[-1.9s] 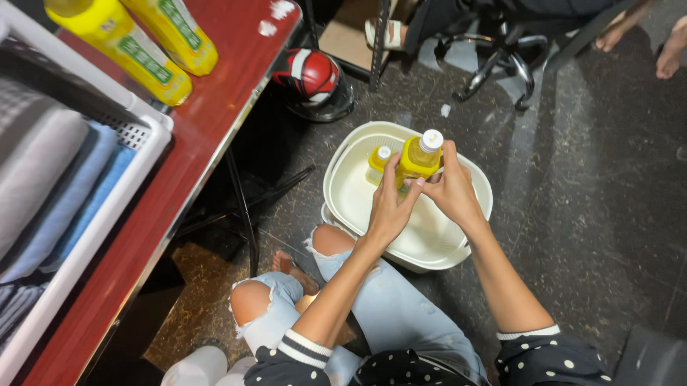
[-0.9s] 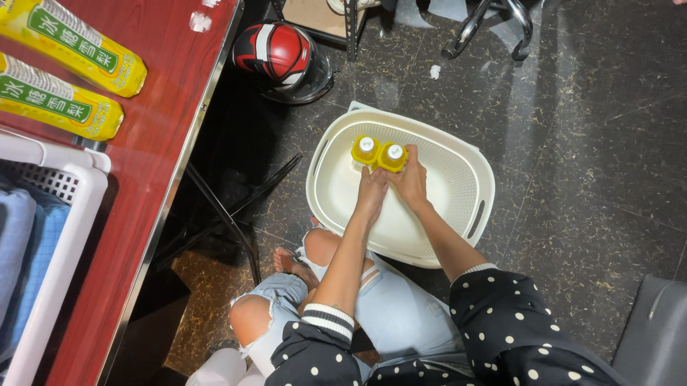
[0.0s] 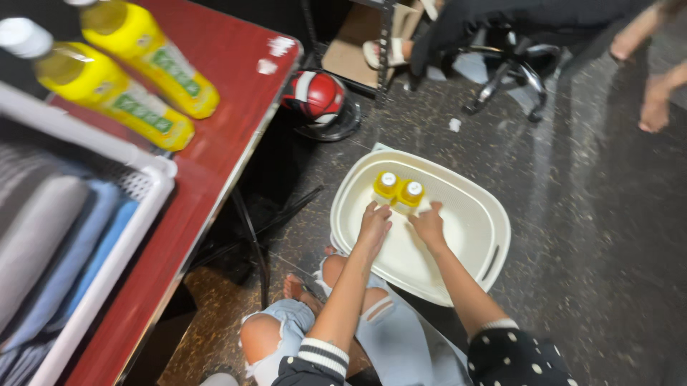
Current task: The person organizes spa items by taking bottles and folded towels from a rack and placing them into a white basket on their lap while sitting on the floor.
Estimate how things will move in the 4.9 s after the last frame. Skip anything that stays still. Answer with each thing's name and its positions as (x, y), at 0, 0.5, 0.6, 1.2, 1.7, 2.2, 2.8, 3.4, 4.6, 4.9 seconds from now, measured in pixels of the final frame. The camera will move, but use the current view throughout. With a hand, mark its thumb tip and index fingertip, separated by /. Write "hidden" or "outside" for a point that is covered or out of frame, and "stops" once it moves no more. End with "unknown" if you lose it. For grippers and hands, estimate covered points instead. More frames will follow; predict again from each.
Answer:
yellow drink bottle with white cap: (113, 96) (113, 96) (113, 96) (107, 94) (145, 114) (282, 167) (382, 219) (373, 216) stops
left hand: (391, 208)/(375, 203) (244, 191)/(222, 170) (198, 176)/(163, 154) (129, 153)/(61, 130) (138, 162)/(65, 135) (276, 212)/(230, 171) (366, 239)/(362, 209) (359, 227)/(356, 206) (207, 190)/(192, 158) (140, 151)/(92, 107)
right hand: (410, 216)/(432, 203) (290, 198)/(285, 186) (232, 178)/(222, 153) (124, 131)/(103, 88) (109, 155)/(120, 87) (257, 212)/(272, 151) (367, 243)/(383, 211) (359, 224)/(377, 203) (283, 165)/(283, 136) (180, 116)/(157, 62)

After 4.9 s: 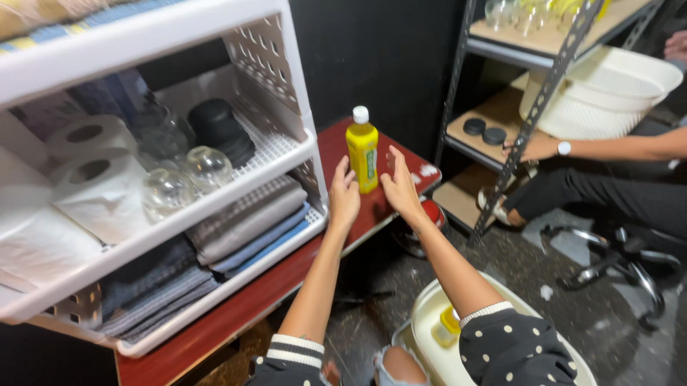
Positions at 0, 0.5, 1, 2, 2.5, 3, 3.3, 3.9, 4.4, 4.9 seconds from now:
yellow drink bottle with white cap: (363, 153) (365, 156) (370, 168) (514, 324) (496, 353) (487, 350) (487, 346) (486, 347) (485, 345) (480, 343)
left hand: (354, 186)/(344, 156) (357, 176)/(343, 144) (372, 181)/(352, 154) (515, 344)/(502, 304) (500, 354)/(482, 339) (487, 353)/(475, 341) (479, 351)/(453, 337) (476, 354)/(456, 334) (477, 349)/(454, 330) (466, 350)/(445, 337)
right hand: (386, 177)/(390, 146) (377, 160)/(381, 128) (372, 168)/(380, 145) (509, 336)/(548, 303) (486, 363)/(509, 344) (479, 357)/(503, 344) (477, 354)/(517, 350) (468, 348)/(509, 336) (467, 349)/(506, 335) (463, 349)/(505, 350)

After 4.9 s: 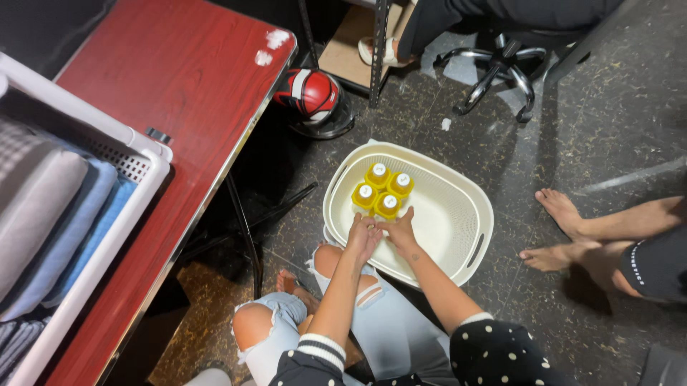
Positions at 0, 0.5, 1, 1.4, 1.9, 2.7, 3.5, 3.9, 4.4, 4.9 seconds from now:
left hand: (377, 220)/(358, 214) (369, 231)/(350, 219) (282, 245)/(257, 218) outside unknown
right hand: (371, 225)/(409, 205) (361, 247)/(399, 220) (281, 261)/(309, 195) outside unknown

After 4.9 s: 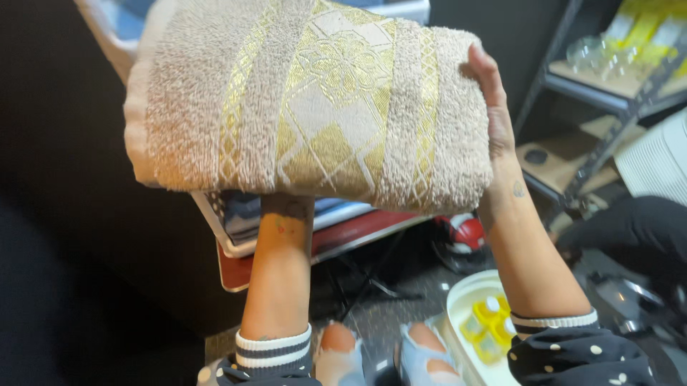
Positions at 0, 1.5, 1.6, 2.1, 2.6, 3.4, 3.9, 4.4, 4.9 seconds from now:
beige towel with gold pattern: (317, 107) (421, 339) (429, 368) outside outside outside (392, 380) (401, 385) (534, 385)
left hand: (256, 204)/(257, 206) (370, 315)/(365, 293) (361, 317)/(360, 301) (405, 375)/(420, 352) outside (368, 379)/outside (397, 373)/(399, 351) (370, 369)/(342, 383) (491, 364)/(472, 368)
right hand: (475, 47)/(438, 56) (472, 374)/(449, 336) outside outside outside (450, 378)/outside (421, 359)/(427, 354) (410, 346)/(434, 361) (572, 362)/(578, 362)

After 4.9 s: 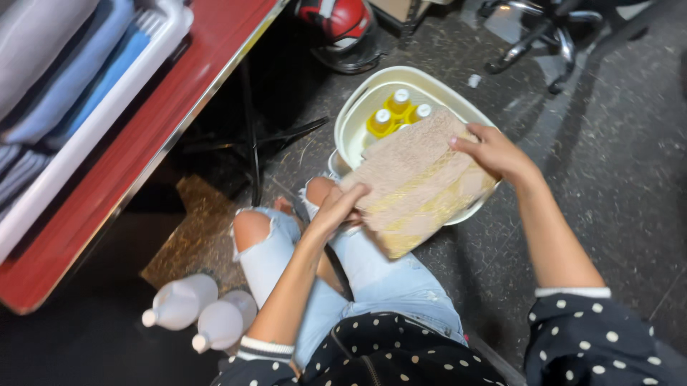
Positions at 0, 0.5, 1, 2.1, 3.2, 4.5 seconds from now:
beige towel with gold pattern: (421, 182) (450, 159) (441, 171) (433, 166) (421, 178) (421, 178)
left hand: (375, 188)/(364, 191) (419, 175)/(405, 168) (406, 182)/(392, 180) (442, 197)/(437, 198) (387, 206)/(397, 197) unknown
right hand: (452, 142)/(459, 133) (473, 120)/(477, 106) (452, 131)/(455, 123) (442, 168)/(444, 150) (409, 198)/(422, 188) unknown

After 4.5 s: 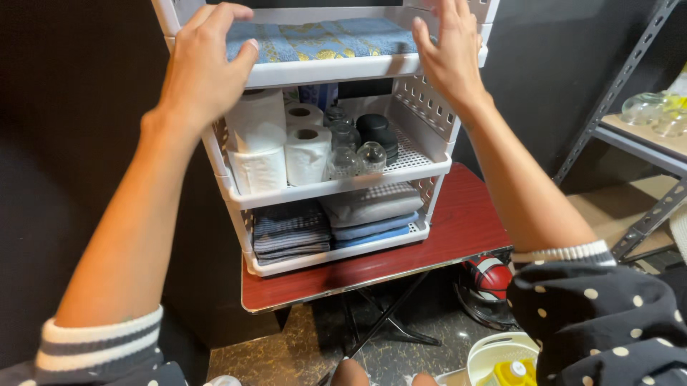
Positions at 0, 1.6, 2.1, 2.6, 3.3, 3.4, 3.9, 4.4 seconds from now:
blue towel with gold pattern: (320, 41) hidden hidden (453, 216) outside outside outside outside

